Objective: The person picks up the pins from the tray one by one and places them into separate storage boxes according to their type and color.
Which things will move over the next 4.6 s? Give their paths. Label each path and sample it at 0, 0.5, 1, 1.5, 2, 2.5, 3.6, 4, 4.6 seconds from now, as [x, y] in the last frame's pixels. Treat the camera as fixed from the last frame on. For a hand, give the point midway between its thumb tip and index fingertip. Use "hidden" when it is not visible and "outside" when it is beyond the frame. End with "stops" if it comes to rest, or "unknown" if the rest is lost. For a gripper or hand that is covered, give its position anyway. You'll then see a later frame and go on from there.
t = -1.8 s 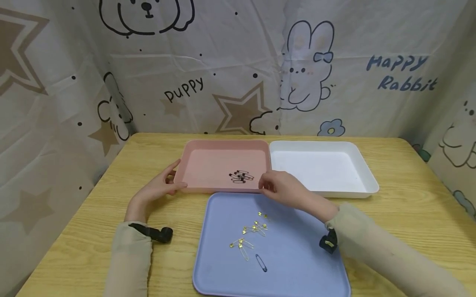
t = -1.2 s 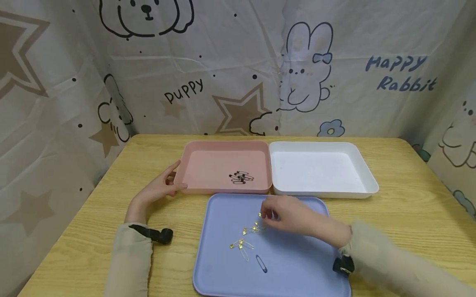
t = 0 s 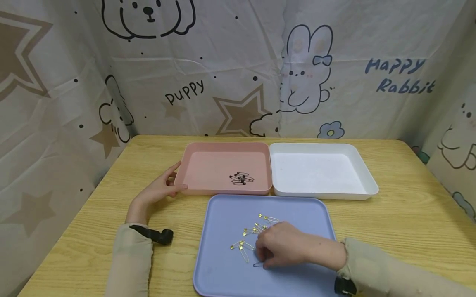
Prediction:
black safety pin: [260, 265] [255, 240] [249, 212] [242, 195] [241, 183] [246, 177] [247, 174] [247, 174] hidden
right hand: [264, 260] [261, 237] [251, 209] [245, 194] [246, 180] [246, 173] [252, 169] [268, 164] [301, 164]

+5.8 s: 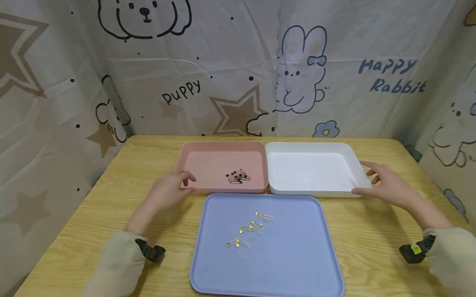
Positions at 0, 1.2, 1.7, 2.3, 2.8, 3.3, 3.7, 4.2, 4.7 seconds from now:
gold safety pin: [260, 215] [260, 215] [260, 215] [261, 216] [265, 213] [280, 195] [290, 183] [293, 177] [296, 173]
left hand: [196, 184] [247, 195] [262, 210] [261, 217] [264, 213] [280, 192] [292, 179] [292, 173] [294, 171]

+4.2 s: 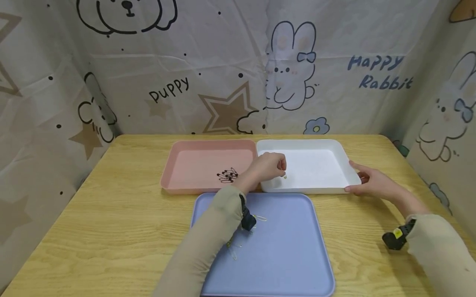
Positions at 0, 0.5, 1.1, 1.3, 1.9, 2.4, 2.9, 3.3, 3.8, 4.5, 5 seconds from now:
gold safety pin: [260, 218] [260, 218] [260, 218] [260, 218] [260, 218] [260, 218] [260, 218] [260, 218] [261, 217] [266, 215] [278, 202]
left hand: [283, 171] [285, 169] [282, 165] [281, 165] [282, 166] [279, 176] [268, 191] [261, 206] [255, 216] [260, 211] [273, 200]

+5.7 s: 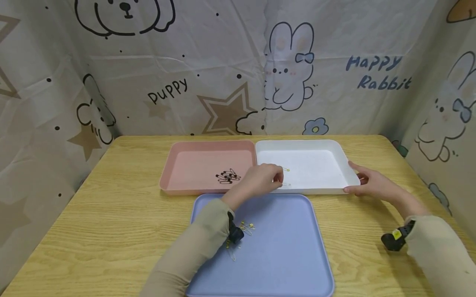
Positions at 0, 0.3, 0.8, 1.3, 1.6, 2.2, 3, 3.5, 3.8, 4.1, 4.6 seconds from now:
gold safety pin: [285, 184] [286, 181] [288, 175] [285, 172] stops
left hand: [279, 182] [280, 179] [283, 173] [282, 172] [281, 172] [283, 171] [271, 180] [263, 198] [258, 213] [255, 221] [255, 222]

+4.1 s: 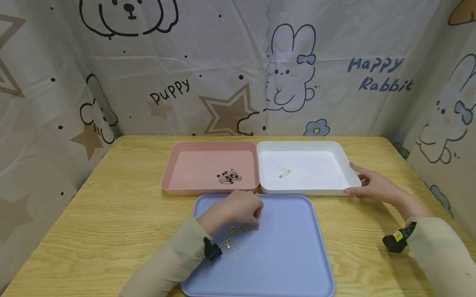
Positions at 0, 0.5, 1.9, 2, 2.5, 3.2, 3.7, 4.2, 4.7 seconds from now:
gold safety pin: [256, 226] [256, 228] [269, 199] [270, 196] [276, 184] [280, 174] stops
left hand: [256, 221] [256, 223] [268, 196] [269, 193] [273, 180] [278, 172] stops

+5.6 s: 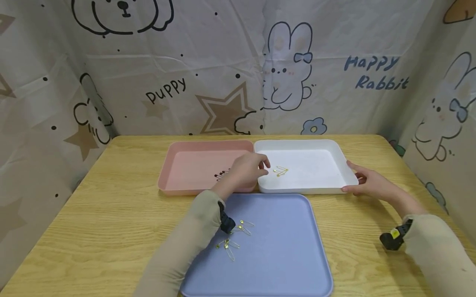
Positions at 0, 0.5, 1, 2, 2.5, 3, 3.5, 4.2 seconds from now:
gold safety pin: [247, 224] [247, 224] [247, 224] [248, 224] [251, 219] [258, 211] [268, 200] [278, 183]
left hand: [267, 170] [260, 183] [253, 198] [245, 222] [248, 219] [258, 210] [266, 198] [275, 182]

